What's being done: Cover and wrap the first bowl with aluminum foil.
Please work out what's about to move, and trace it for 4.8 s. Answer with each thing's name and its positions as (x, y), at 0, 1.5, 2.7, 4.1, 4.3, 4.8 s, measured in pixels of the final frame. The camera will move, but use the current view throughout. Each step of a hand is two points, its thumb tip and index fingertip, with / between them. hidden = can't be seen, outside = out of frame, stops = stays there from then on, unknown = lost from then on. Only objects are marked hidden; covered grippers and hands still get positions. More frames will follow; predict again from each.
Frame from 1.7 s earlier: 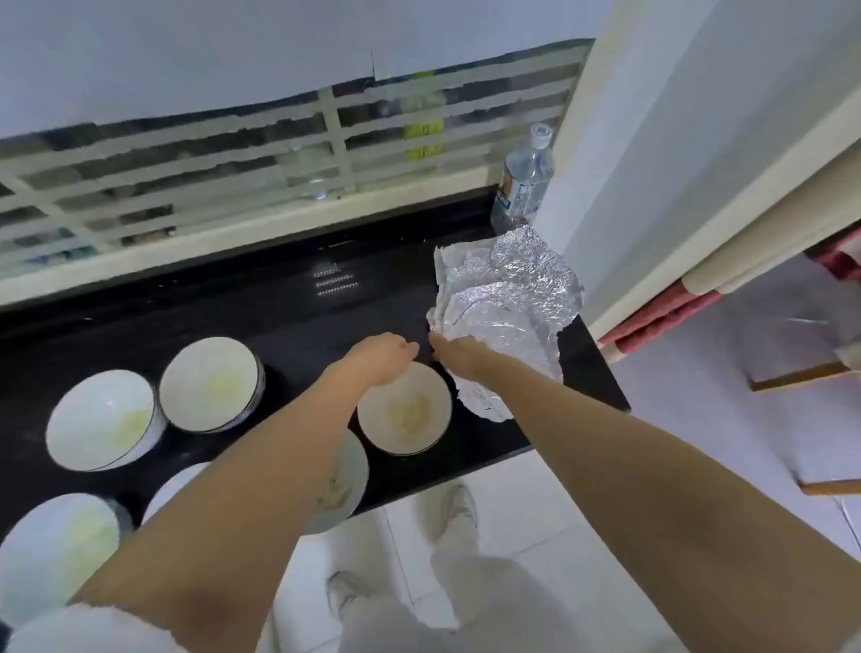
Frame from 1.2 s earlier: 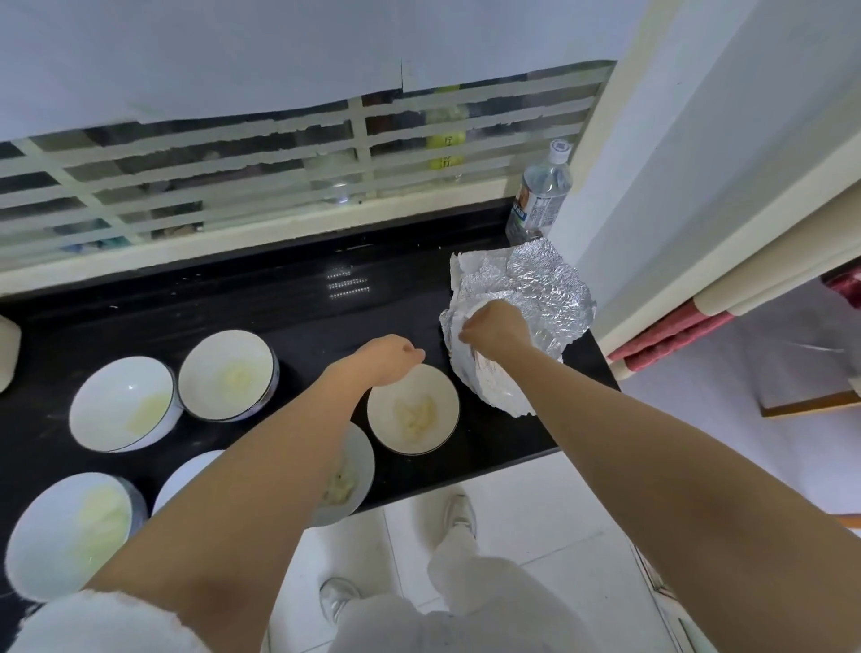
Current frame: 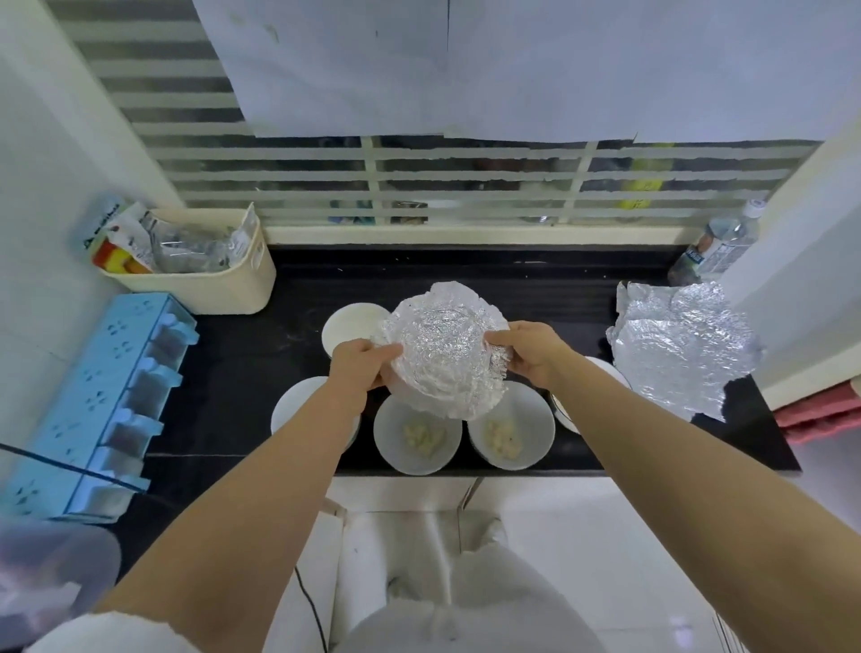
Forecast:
aluminum foil sheet: (443, 350) (470, 334) (475, 321) (469, 337) (470, 338) (468, 323)
left hand: (400, 350)/(386, 359) (441, 351)/(431, 355) (490, 360)/(455, 294) (480, 377)/(457, 297) (478, 378)/(457, 301) (497, 350)/(448, 297)
right hand: (480, 342)/(491, 338) (497, 321)/(501, 324) (502, 293)/(511, 274) (470, 378)/(472, 298) (471, 380)/(472, 303) (486, 299)/(480, 284)

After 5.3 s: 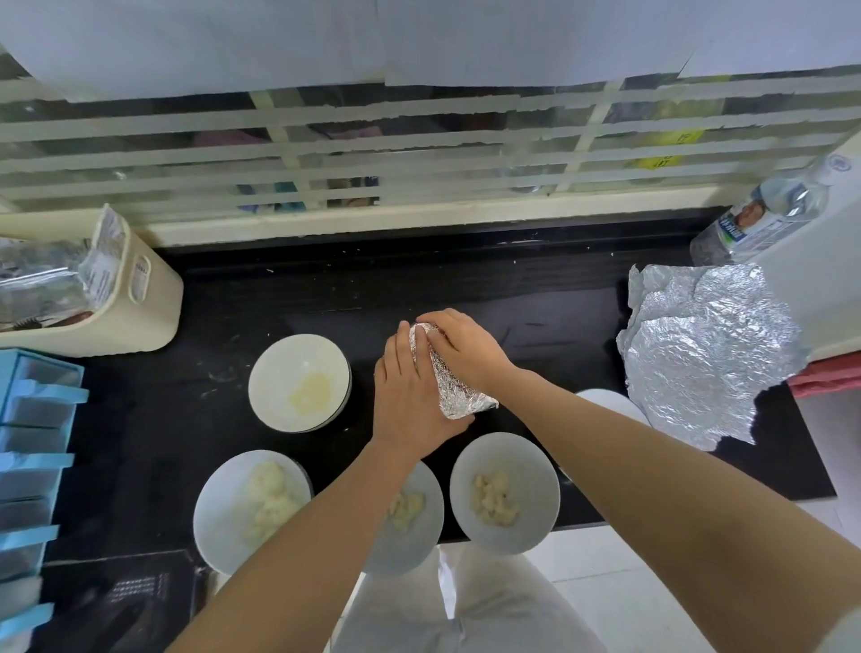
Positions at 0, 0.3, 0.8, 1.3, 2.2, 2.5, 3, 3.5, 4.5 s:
aluminum foil sheet: (444, 376) (451, 376) (448, 366) (438, 367) (428, 369) (423, 368) (448, 373) (452, 369) (453, 369)
white bowl with food: (439, 376) (443, 376) (444, 370) (434, 371) (425, 371) (419, 372) (441, 376) stops
left hand: (481, 413)/(416, 338) (487, 420)/(416, 328) (486, 400)/(420, 332) (472, 411)/(405, 317) (480, 397)/(392, 343) (471, 403)/(396, 340) (478, 424)/(421, 328) (485, 398)/(425, 332) (481, 399)/(427, 333)
right hand: (430, 329)/(421, 321) (438, 326)/(428, 302) (474, 339)/(457, 329) (459, 334)/(456, 322) (430, 326)/(417, 301) (427, 329)/(409, 317) (487, 335)/(480, 311) (494, 369)/(472, 354) (486, 372)/(478, 368)

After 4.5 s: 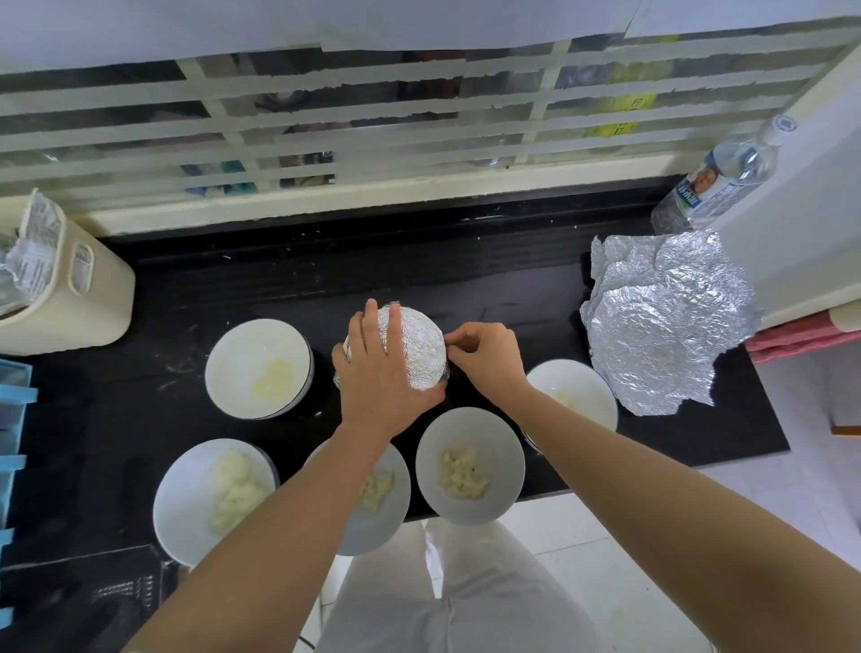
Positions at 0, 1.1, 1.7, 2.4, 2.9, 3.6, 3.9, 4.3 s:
aluminum foil sheet: (417, 347) (391, 332) (388, 334) (388, 333) (395, 339) stops
white bowl with food: (409, 351) (389, 343) (385, 343) (380, 342) stops
left hand: (445, 375)/(389, 312) (435, 374)/(430, 312) (429, 367)/(423, 310) (438, 359)/(407, 297) (431, 366)/(390, 305) (424, 369)/(389, 306) stops
right hand: (450, 349)/(442, 345) (439, 355)/(437, 337) (438, 352)/(441, 353) (429, 351)/(414, 335) (421, 324)/(406, 318) (428, 348)/(422, 343) (427, 349)/(422, 341) (425, 349)/(424, 349)

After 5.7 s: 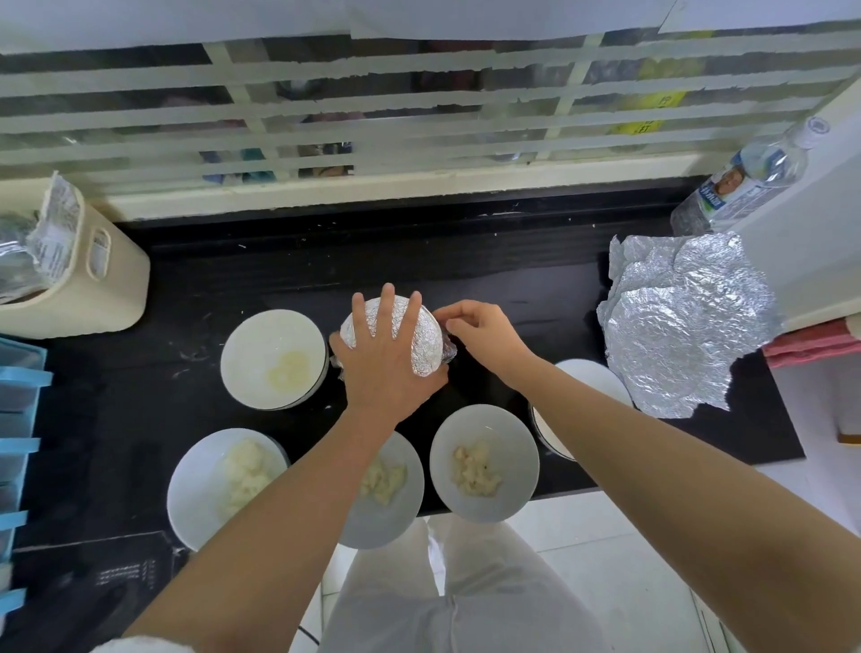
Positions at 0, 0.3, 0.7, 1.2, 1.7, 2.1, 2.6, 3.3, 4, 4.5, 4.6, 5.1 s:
left hand: (450, 360)/(409, 297) (448, 359)/(410, 297) (447, 361)/(409, 297) (450, 357)/(411, 296) (460, 359)/(391, 290) (455, 359)/(393, 298) (457, 353)/(409, 294) (452, 356)/(409, 296) (451, 354)/(409, 295) (456, 342)/(385, 288) (459, 348)/(379, 295) (451, 349)/(411, 296)
right hand: (452, 322)/(434, 318) (448, 338)/(433, 325) (444, 335)/(443, 336) (445, 343)/(435, 330) (446, 322)/(422, 307) (444, 325)/(418, 308) (451, 332)/(427, 306) (452, 338)/(437, 324) (456, 345)/(438, 329) (443, 324)/(433, 312) (442, 320)/(432, 308) (458, 336)/(439, 323)

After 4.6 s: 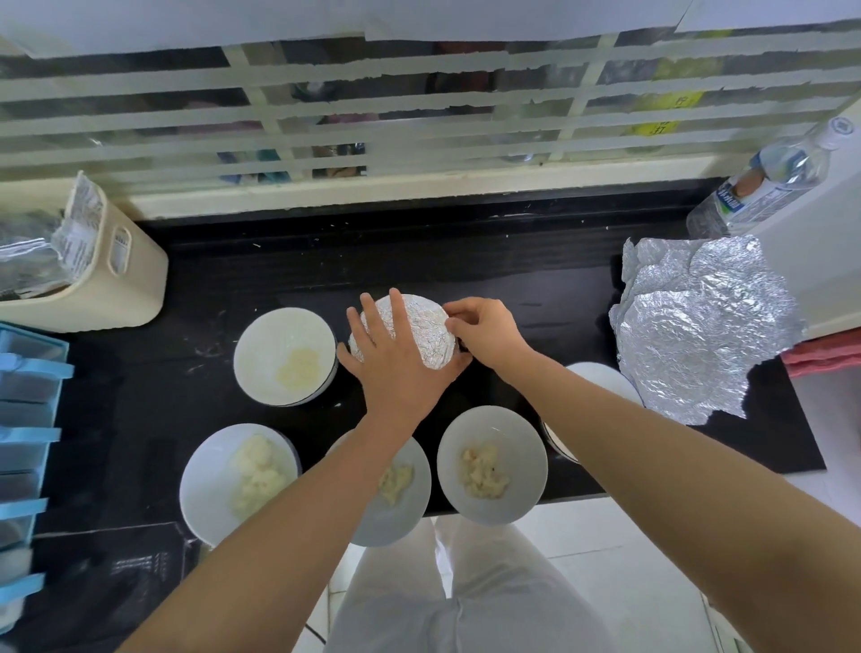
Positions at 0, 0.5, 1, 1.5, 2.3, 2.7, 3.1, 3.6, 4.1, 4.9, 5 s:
left hand: (469, 348)/(390, 294) (461, 350)/(422, 296) (459, 352)/(422, 296) (461, 348)/(422, 298) (467, 366)/(412, 300) (465, 364)/(412, 300) (466, 364)/(413, 301) (469, 363)/(413, 301) (464, 362)/(382, 303) (455, 361)/(406, 302) (456, 362)/(406, 302)
right hand: (452, 321)/(443, 308) (468, 337)/(449, 324) (458, 335)/(453, 334) (455, 345)/(447, 333) (455, 316)/(441, 311) (466, 336)/(455, 329) (466, 339)/(462, 339) (464, 345)/(458, 339) (448, 325)/(437, 319) (456, 341)/(449, 338) (459, 343)/(449, 341)

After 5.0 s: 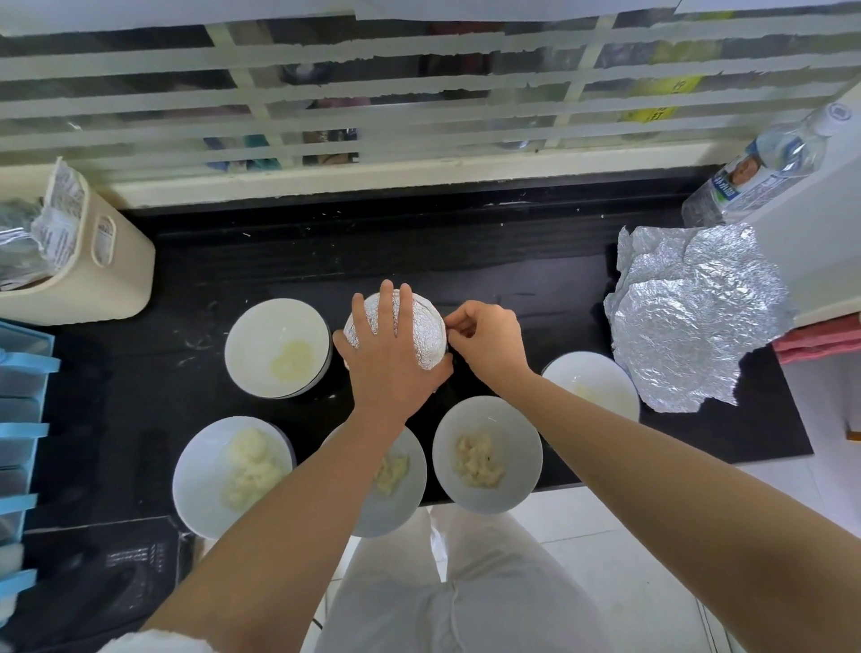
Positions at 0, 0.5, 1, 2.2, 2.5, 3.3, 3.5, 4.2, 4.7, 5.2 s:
right hand: (453, 333)/(443, 331) (448, 340)/(435, 326) (447, 320)/(441, 309) (457, 346)/(452, 341) (457, 347)/(454, 348) (454, 364)/(451, 352) (456, 361)/(454, 356) (457, 361)/(447, 353) (448, 334)/(444, 324) (441, 318)/(437, 315)

